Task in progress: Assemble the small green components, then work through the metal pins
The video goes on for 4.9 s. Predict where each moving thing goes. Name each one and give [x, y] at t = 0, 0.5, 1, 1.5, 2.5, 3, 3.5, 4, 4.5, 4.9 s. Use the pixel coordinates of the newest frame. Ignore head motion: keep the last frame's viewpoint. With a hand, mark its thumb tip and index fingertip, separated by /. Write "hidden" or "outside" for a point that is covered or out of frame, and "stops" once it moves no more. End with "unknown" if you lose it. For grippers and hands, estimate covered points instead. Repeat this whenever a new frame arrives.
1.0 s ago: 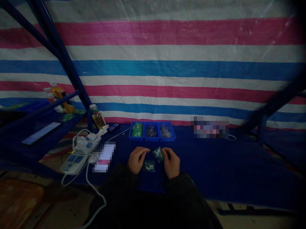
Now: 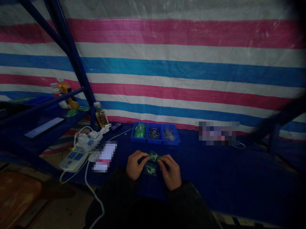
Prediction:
right hand: [160, 161]/[157, 163] [162, 160]/[159, 157] [161, 159]/[158, 160] [159, 160]/[160, 159] [158, 161]/[160, 160] [161, 162]/[158, 159] stops

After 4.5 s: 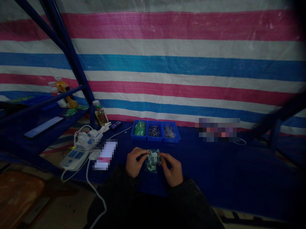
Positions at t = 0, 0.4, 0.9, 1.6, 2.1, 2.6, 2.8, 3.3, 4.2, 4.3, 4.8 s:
small clear bag of green components: [153, 156] [154, 155] [153, 153] [141, 123] [141, 125] hidden hidden hidden hidden hidden hidden
small clear bag of green components: [151, 168] [151, 168] [151, 168] [151, 168] [151, 168] [152, 164] [152, 163] [153, 156] [151, 157] [151, 156] [150, 154]
left hand: [148, 154]/[150, 154] [148, 155]/[150, 155] [147, 154]/[147, 153] [144, 151]/[145, 149] [144, 152]/[147, 150] [147, 155]/[151, 154] [147, 154]/[150, 152] [150, 158]/[151, 154] [148, 156]/[148, 154] [148, 156]/[147, 153] [147, 154]/[151, 153]
right hand: [162, 159]/[158, 156] [160, 158]/[158, 158] [160, 157]/[157, 156] [146, 119]/[143, 120] [147, 125]/[147, 127] [150, 170]/[151, 163] [150, 165]/[151, 163] [160, 157]/[155, 153] [157, 157]/[158, 153] [158, 158]/[156, 157] [157, 158]/[155, 158]

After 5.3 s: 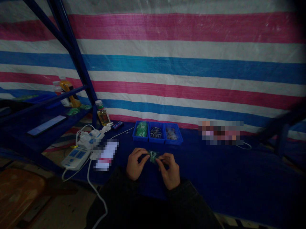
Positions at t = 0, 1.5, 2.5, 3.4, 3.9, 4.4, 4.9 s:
small clear bag of green components: [153, 156] [154, 157] [153, 157] [153, 158] [153, 157] [154, 159] [152, 134]
left hand: [149, 156]/[149, 156] [147, 155]/[151, 154] [148, 156]/[150, 156] [148, 155]/[150, 156] [147, 155]/[150, 154] [148, 156]/[150, 155] [144, 152]/[146, 151]
right hand: [158, 160]/[161, 158] [162, 158]/[158, 155] [159, 159]/[158, 155] [159, 159]/[160, 157] [161, 159]/[157, 156] [156, 161]/[154, 158] [155, 134]/[157, 127]

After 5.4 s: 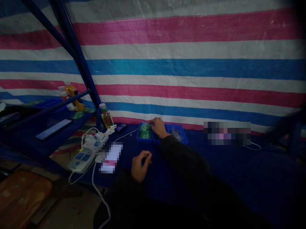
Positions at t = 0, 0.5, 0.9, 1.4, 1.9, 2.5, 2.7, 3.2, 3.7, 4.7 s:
blue plastic tray: [156, 139] [156, 139] [159, 133] [162, 141] [164, 147] [166, 145] [166, 145] [166, 145] [166, 146] [162, 140]
pile of metal pins: [161, 134] [161, 134] [161, 134] [162, 142] [163, 154] [165, 150] [165, 151] [164, 152] [159, 171] [159, 171]
left hand: [151, 156]/[152, 157] [152, 156]/[153, 157] [152, 155]/[154, 156] [152, 140]/[153, 134] [156, 141]/[155, 132] [159, 145]/[156, 133] [160, 145]/[156, 133] [157, 150]/[154, 135] [157, 154]/[156, 140] [158, 130]/[156, 125]
right hand: [151, 124]/[149, 124] [147, 125]/[145, 124] [160, 139]/[160, 141] [161, 155]/[161, 158] [163, 161]/[162, 164] [158, 194]/[157, 167] [158, 184]/[161, 168] [159, 170]/[157, 162] [156, 177]/[153, 158] [156, 177]/[152, 163]

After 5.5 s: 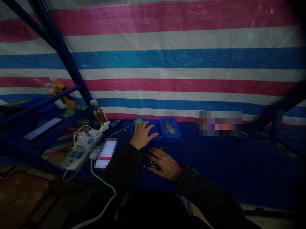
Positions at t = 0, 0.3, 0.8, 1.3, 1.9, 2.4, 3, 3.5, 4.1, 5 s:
pile of metal pins: [152, 163] [152, 163] [152, 163] [156, 159] [160, 161] [161, 153] [156, 152] stops
left hand: [157, 134]/[156, 127] [153, 138]/[154, 135] [152, 136]/[156, 127] [152, 175]/[147, 147] [169, 176]/[164, 146] [167, 160]/[167, 147] [148, 171]/[146, 145] [156, 165]/[153, 142] [147, 158]/[146, 146] [151, 157]/[152, 150]
right hand: [150, 169]/[146, 156] [150, 169]/[146, 157] [150, 168]/[146, 154] [166, 153]/[163, 147] [163, 154]/[160, 154] [168, 152]/[165, 152] [173, 160]/[171, 160] [171, 160]/[171, 162] [172, 158]/[172, 160] [169, 158]/[170, 159]

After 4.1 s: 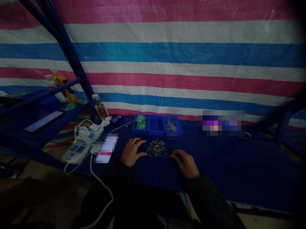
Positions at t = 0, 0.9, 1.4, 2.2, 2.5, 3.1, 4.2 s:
single metal pin: hidden [169, 155] [160, 154] stops
left hand: [147, 154]/[147, 142] [152, 153]/[153, 147] [158, 156]/[160, 152] [157, 157]/[158, 161] [156, 155]/[157, 159] [156, 154]/[156, 158] [156, 154]/[157, 156]
right hand: [173, 155]/[173, 157] [169, 155]/[170, 156] [165, 154]/[164, 156] [161, 156]/[161, 161] [163, 154]/[161, 157] [164, 153]/[163, 157] [165, 153]/[163, 153]

